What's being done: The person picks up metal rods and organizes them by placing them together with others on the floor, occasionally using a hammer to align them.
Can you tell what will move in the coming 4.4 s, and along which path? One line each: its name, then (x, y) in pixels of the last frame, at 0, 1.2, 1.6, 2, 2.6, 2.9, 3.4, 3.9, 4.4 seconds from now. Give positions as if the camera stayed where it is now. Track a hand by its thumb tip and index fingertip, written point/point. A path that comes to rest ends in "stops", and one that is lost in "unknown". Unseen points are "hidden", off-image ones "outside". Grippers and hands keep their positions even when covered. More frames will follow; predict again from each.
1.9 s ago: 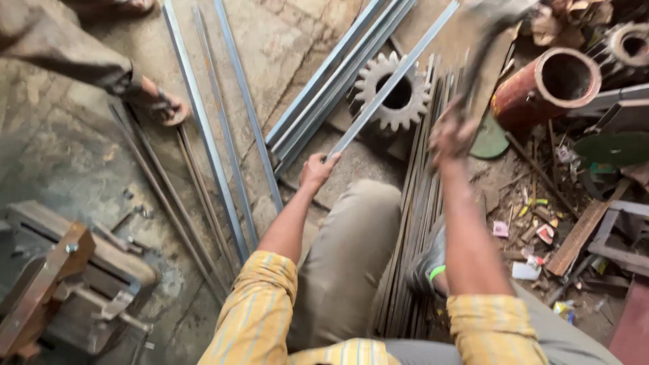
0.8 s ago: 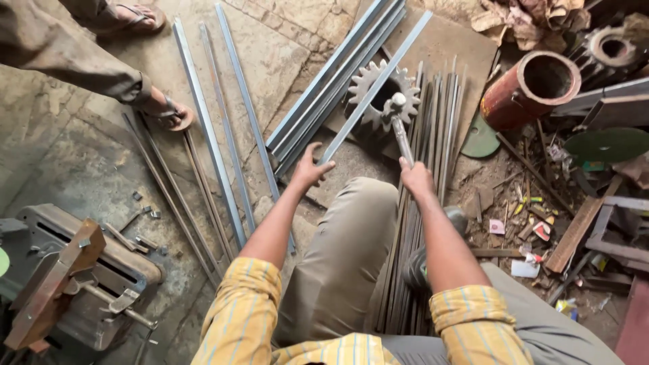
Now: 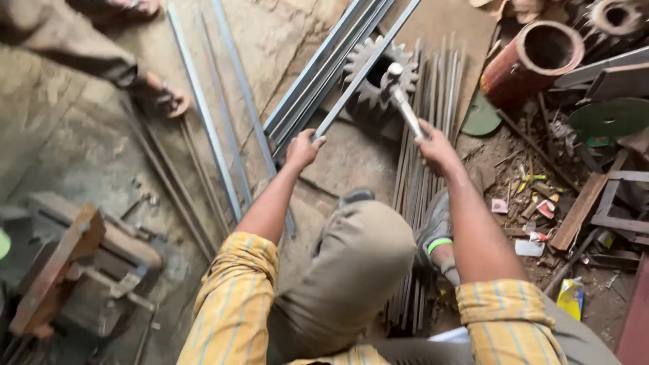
metal-handled hammer: (408, 114) (406, 100) (414, 111) (415, 118) (404, 114) (402, 111) (403, 113) (401, 116) (400, 108)
blue-grey steel angle bar: (370, 61) (444, 19) (457, 23) (423, 46) (377, 70) (379, 66) (386, 57) stops
left hand: (325, 137)/(314, 128) (442, 27)/(474, 24) (443, 13)/(467, 28) (409, 26)/(429, 46) (329, 148)/(323, 135) (324, 149)/(326, 126) (334, 128)/(348, 102) (329, 129)/(348, 102) (327, 132)/(346, 105)
right hand: (417, 137)/(419, 116) (423, 130)/(424, 117) (422, 135)/(428, 117) (418, 138)/(423, 119) (409, 143)/(419, 122) (409, 143)/(419, 122) (408, 143)/(418, 127) (397, 144)/(407, 132) (397, 125)/(405, 96)

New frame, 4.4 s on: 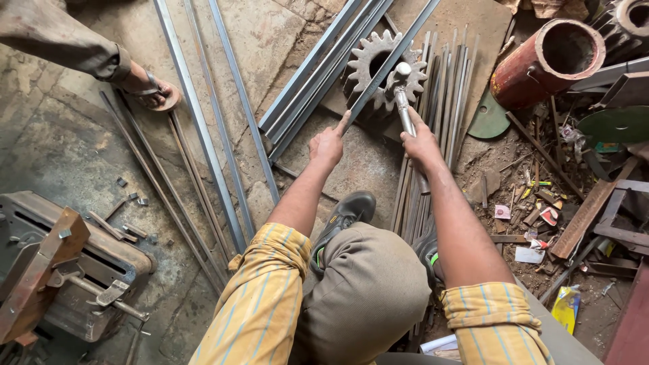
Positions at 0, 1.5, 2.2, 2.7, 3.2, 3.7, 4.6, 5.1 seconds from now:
metal-handled hammer: (407, 120) (406, 116) (407, 118) (402, 93) (403, 96) (412, 149) (418, 75) (479, 34)
blue-grey steel angle bar: (390, 61) (393, 57) (381, 74) (455, 44) (462, 36) (428, 64) (385, 64) (393, 54)
left hand: (329, 141)/(349, 112) (326, 154)/(342, 118) (362, 128)/(362, 132) (462, 82)/(496, 64) (460, 61)/(488, 71) (413, 89)/(428, 100) (347, 146)/(345, 131) (370, 113)/(362, 131)
right hand: (404, 137)/(413, 106) (407, 136)/(414, 107) (405, 136)/(413, 107) (414, 117)/(416, 106) (411, 124)/(416, 116) (412, 162)/(406, 175) (419, 111)/(415, 137) (449, 80)/(443, 91)

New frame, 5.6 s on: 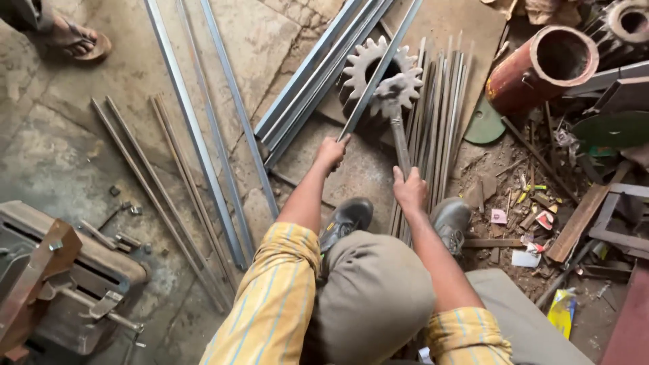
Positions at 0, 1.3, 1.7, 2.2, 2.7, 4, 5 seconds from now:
metal-handled hammer: (400, 137) (407, 169) (404, 166) (401, 163) (402, 163) (403, 158) (406, 158)
blue-grey steel angle bar: (382, 67) (347, 129) (297, 175) (166, 190) outside (88, 131) (88, 131)
blue-grey steel angle bar: (239, 106) (239, 106) (239, 106) (239, 106) (239, 106) (238, 138) (232, 167)
left hand: (350, 135)/(343, 152) (296, 205)/(286, 211) (268, 260)/(265, 269) (219, 280)/(225, 291) (117, 169)/(95, 166) (264, 226)/(255, 219) (234, 313)/(226, 330)
right hand: (396, 167)/(410, 172) (397, 209)/(413, 208) (399, 210)/(413, 205) (400, 209)/(414, 202) (399, 208)/(413, 200) (407, 205)/(418, 196) (413, 208)/(423, 200)

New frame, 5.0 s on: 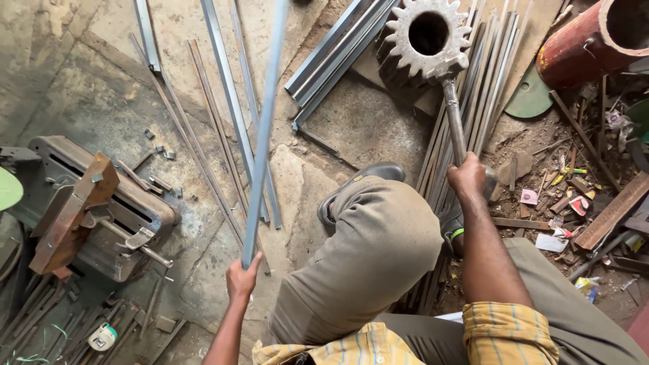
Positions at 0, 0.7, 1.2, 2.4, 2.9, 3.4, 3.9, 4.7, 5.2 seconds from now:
metal-handled hammer: (453, 116) (450, 122) (453, 138) (451, 127) (577, 32) (455, 80) (453, 114) (456, 130) (456, 132)
blue-grey steel angle bar: (267, 117) (419, 42) (533, 4) (437, 8) (416, 60) (410, 70) (420, 51) (555, 8) (555, 12)
left hand: (262, 252)/(252, 267) (391, 97)/(393, 103) (530, 18)/(566, 15) (385, 128)/(376, 127) (344, 176)/(337, 165) (333, 188)/(324, 170) (376, 136)/(364, 131) (555, 29)/(579, 15) (545, 7)/(555, 12)
right hand: (453, 169)/(464, 162) (451, 170)/(460, 162) (447, 170)/(458, 166) (439, 171)/(451, 171) (554, 89)/(518, 110) (460, 108)/(467, 113) (448, 147)/(452, 159) stops

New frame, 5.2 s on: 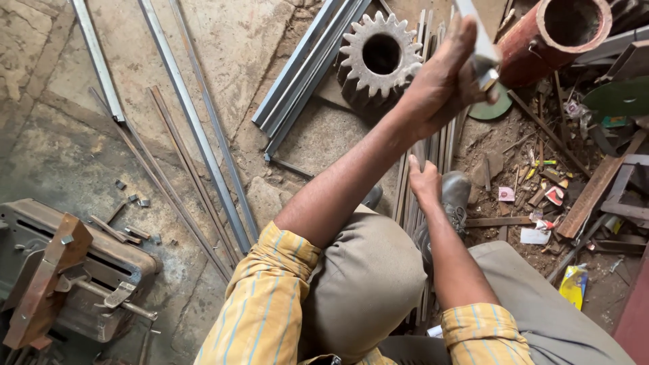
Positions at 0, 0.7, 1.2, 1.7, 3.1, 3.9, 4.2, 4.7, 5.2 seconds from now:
metal-handled hammer: (419, 140) (600, 18) (417, 96) (409, 130) (411, 140) (412, 123) (435, 93) (607, 48) (411, 114)
blue-grey steel angle bar: (475, 28) (364, 67) (360, 68) (406, 43) (426, 31) (392, 31) (398, 20) (403, 22) (392, 30)
left hand: (458, 30)/(475, 28) (330, 158)/(320, 153) (324, 176)/(314, 166) (406, 65)/(415, 65) (417, 73)/(435, 79) (339, 143)/(328, 138) (351, 115)/(342, 114) (360, 98)/(347, 103) (353, 120)/(338, 120)
right hand: (413, 156)/(417, 168) (583, 29)/(532, 32) (404, 140)/(414, 147) (402, 153)/(411, 159) (404, 154)/(413, 161) (409, 151)/(409, 168) (432, 136)/(416, 156) (518, 91)/(482, 90) (412, 143)/(419, 155)

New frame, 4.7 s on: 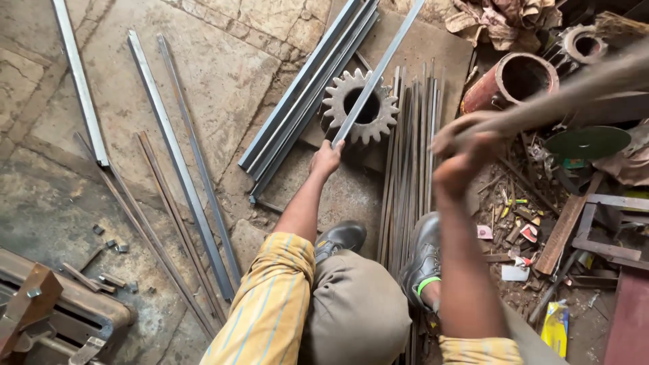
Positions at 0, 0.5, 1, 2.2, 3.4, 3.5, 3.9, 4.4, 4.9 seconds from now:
metal-handled hammer: (548, 106) (390, 153) (386, 183) (414, 137) (383, 156) (378, 158) (380, 161) (382, 162) (384, 173)
blue-grey steel angle bar: (378, 73) (369, 81) (387, 103) (365, 95) (355, 86) (350, 92) (255, 104) (50, 111) (43, 129)
left hand: (342, 139)/(330, 143) (336, 159)/(322, 159) (376, 149)/(400, 161) (340, 160)/(335, 135) (309, 181)/(304, 175) (310, 192)/(301, 188) (259, 218)/(246, 220) (150, 130)/(103, 120) (299, 272)/(300, 253)
right hand: (479, 140)/(449, 138) (392, 181)/(400, 191) (384, 196)/(387, 206) (417, 176)/(404, 194) (387, 199)/(400, 193) (385, 200)/(398, 193) (385, 205)/(398, 198) (385, 206)/(400, 199) (384, 218)/(399, 207)

